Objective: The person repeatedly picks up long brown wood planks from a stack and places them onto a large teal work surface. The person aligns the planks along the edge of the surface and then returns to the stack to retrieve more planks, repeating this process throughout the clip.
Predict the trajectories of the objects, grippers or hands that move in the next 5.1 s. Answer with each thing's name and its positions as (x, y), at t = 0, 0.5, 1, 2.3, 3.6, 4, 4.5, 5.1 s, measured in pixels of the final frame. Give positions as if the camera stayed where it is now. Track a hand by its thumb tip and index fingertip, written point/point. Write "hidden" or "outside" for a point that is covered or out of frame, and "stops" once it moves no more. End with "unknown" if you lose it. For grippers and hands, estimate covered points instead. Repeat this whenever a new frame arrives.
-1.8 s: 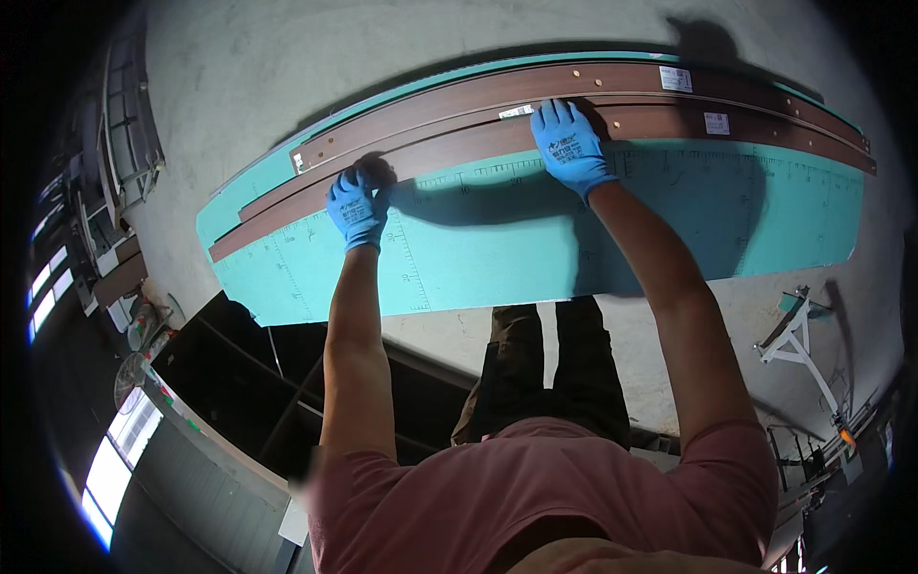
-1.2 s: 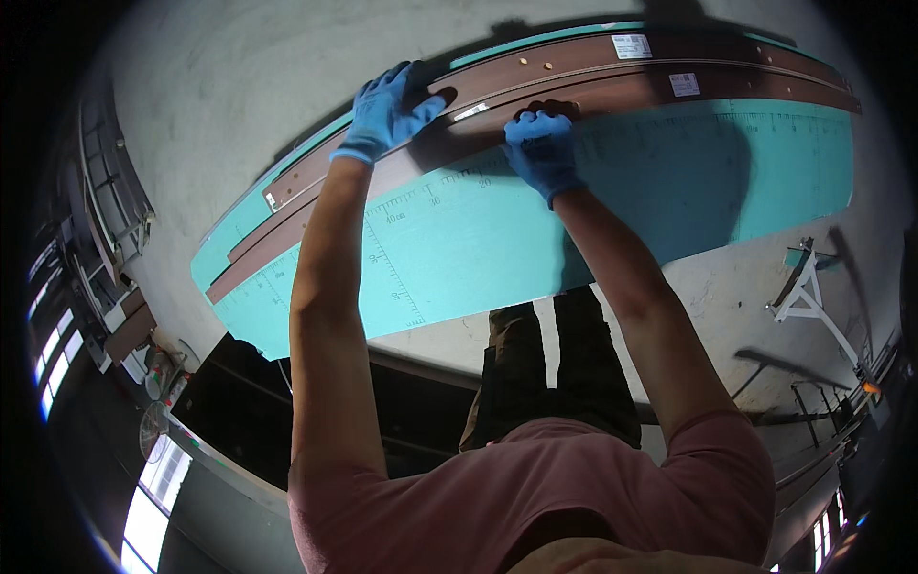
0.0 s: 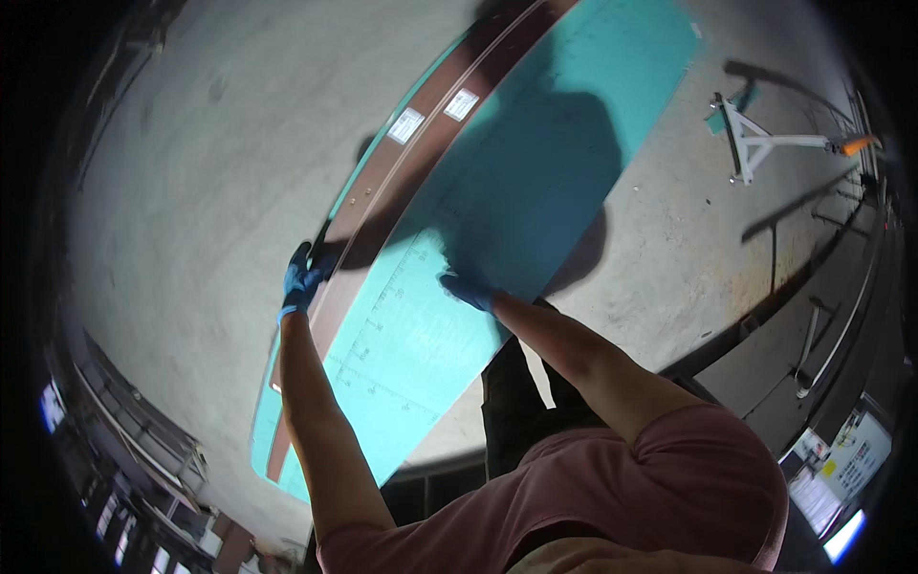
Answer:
long plain brown wood plank with label: hidden hidden (737, 505) (736, 506) (633, 556) (607, 561) outside outside
left hand: (331, 263)/(312, 244) (447, 325)/(425, 287) (528, 371)/(516, 350) (601, 418)/(585, 404) (596, 430)/(591, 411) (673, 508)/(672, 489) (711, 525)/(692, 529) (687, 533)/(718, 539)
right hand: (438, 273)/(444, 274) (618, 351)/(618, 362) (653, 413)/(647, 410) (693, 501)/(692, 503) (613, 554)/(618, 566) (580, 560)/(591, 570) outside (669, 567)/(679, 567)

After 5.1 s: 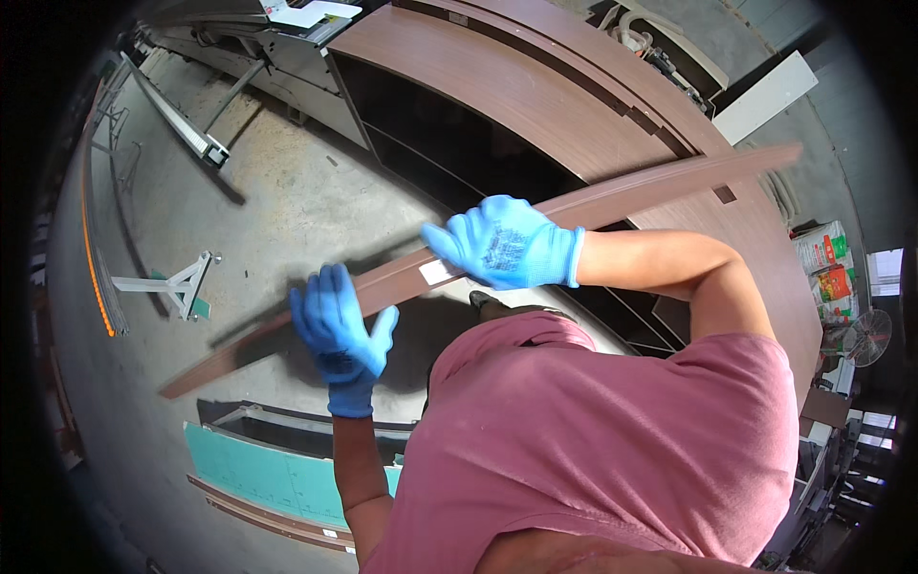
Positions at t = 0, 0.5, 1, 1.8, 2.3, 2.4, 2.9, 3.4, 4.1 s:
long plain brown wood plank with label: (423, 274) (337, 389) (353, 459) (344, 529) (332, 519) (333, 519) (336, 516) (338, 503) (338, 520)
left hand: (380, 308)/(333, 267) (354, 421)/(302, 414) (401, 465)/(371, 486) (372, 527)/(374, 539) (350, 518)/(355, 530) (350, 517)/(355, 529) (346, 521)/(344, 536) (364, 531)/(367, 537) (364, 529)/(371, 534)
right hand: (456, 260)/(448, 232) (339, 366)/(302, 364) (328, 452)/(313, 461) (324, 508)/(314, 495) (318, 511)/(325, 506) (319, 512)/(326, 508) (325, 503)/(328, 502) (330, 504)/(333, 498) (330, 518)/(333, 515)

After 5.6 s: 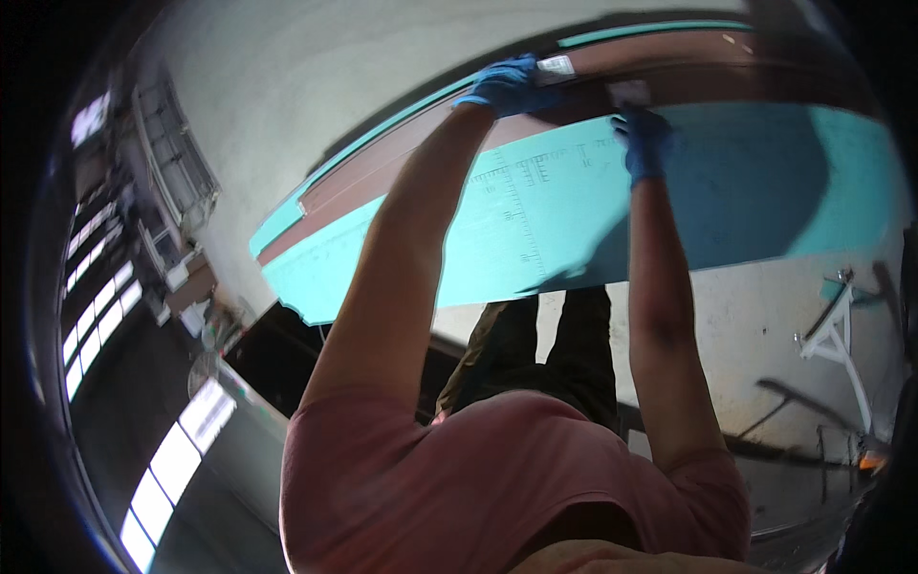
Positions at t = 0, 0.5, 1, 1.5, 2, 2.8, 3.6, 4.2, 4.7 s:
long brown wood plank with holes and label: hidden hidden hidden hidden hidden hidden (535, 548) (535, 548) (512, 533)
left hand: (549, 100)/(530, 72) (538, 102)/(521, 68) (573, 77)/(556, 18) (656, 57)/(647, 33) (653, 53)/(649, 32) (642, 47)/(639, 19) (550, 190)/(568, 137) (563, 324)/(560, 316) (575, 444)/(592, 425)
right hand: (620, 100)/(613, 106) (636, 104)/(660, 116) (625, 81)/(659, 94) (628, 85)/(661, 95) (576, 121)/(585, 126) (633, 83)/(655, 83) (584, 373)/(587, 367) (561, 487)/(561, 491) (537, 526)/(532, 531)

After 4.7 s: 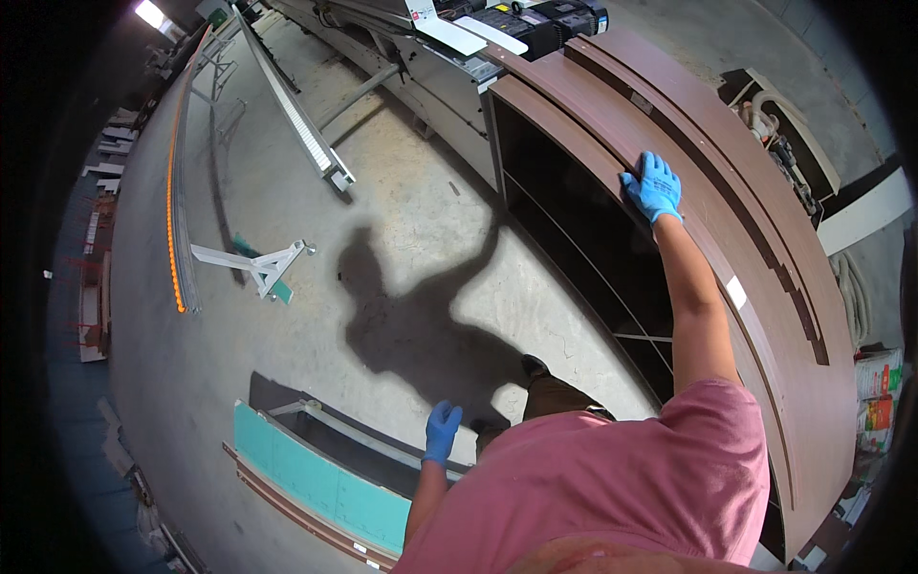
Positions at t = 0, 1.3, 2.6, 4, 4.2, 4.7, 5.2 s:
long brown wood plank with holes and label: (670, 211) (694, 242) (667, 357) (575, 495) (580, 491) (534, 472) (539, 492)
left hand: (460, 410)/(448, 402) (471, 430)/(460, 429) (641, 352)/(653, 333) (419, 400)/(423, 386) (436, 416)/(432, 401) (431, 462)/(418, 440) (423, 529)/(401, 517)
right hand: (627, 176)/(644, 158) (703, 260)/(722, 236) (702, 416)/(715, 388) (496, 458)/(506, 449) (505, 464)/(514, 455) (752, 438)/(745, 411) (754, 287)/(724, 235)

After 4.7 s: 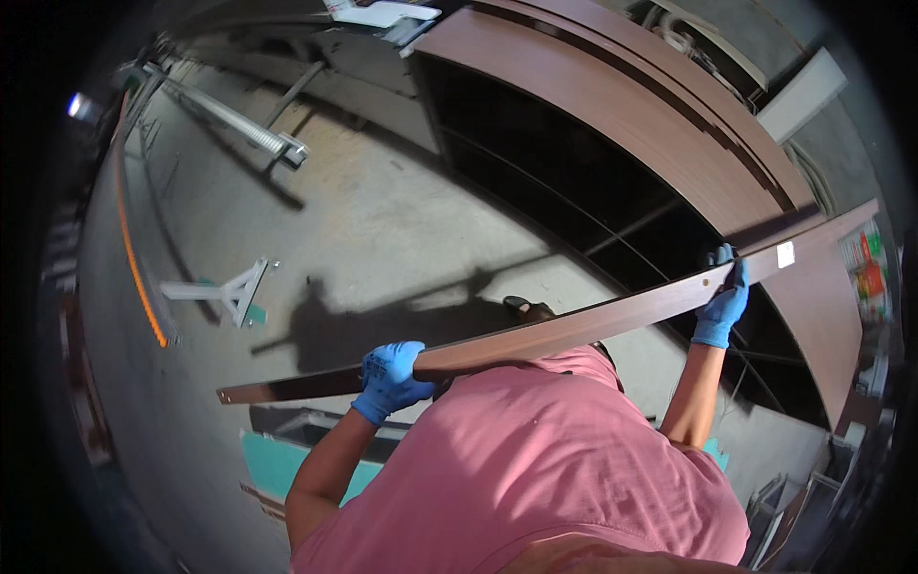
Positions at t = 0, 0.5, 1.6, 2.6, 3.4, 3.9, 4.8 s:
long brown wood plank with holes and label: (552, 334) (567, 267) outside outside (480, 572) outside outside
left hand: (446, 381)/(425, 360) (462, 461)/(434, 454) (611, 521)/(604, 536) (560, 525)/(557, 540) (564, 530)/(560, 539) (570, 534)/(571, 544) (504, 536)/(495, 559)
right hand: (745, 261)/(727, 244) (655, 68)/(619, 49) (399, 537)/(399, 534) (405, 532)/(405, 527) (421, 523)/(421, 520) (429, 527)/(432, 522) (435, 535)/(439, 529)

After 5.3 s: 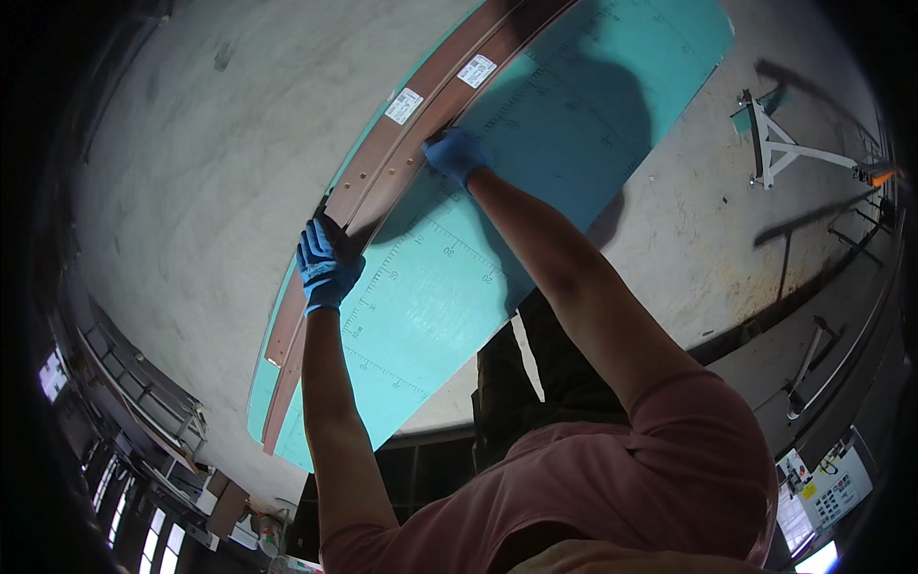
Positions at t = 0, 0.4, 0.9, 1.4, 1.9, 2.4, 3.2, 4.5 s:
long brown wood plank with holes and label: (382, 194) (552, 236) stops
long brown wood plank with holes and label: hidden hidden hidden (748, 505) (742, 513) (731, 516) (687, 537) (636, 572)
left hand: (357, 255)/(317, 214) (390, 264)/(352, 232) (459, 336)/(441, 295) (505, 334)/(491, 294) (626, 397)/(626, 371) (632, 373)/(628, 344) (635, 393)/(629, 374) (627, 439)/(632, 417)
right hand: (425, 135)/(435, 141) (470, 180)/(478, 149) (589, 384)/(592, 380) (646, 431)/(649, 427) (684, 510)/(687, 519) (655, 521)/(658, 526) (601, 538)/(608, 543) (607, 543)/(612, 548)

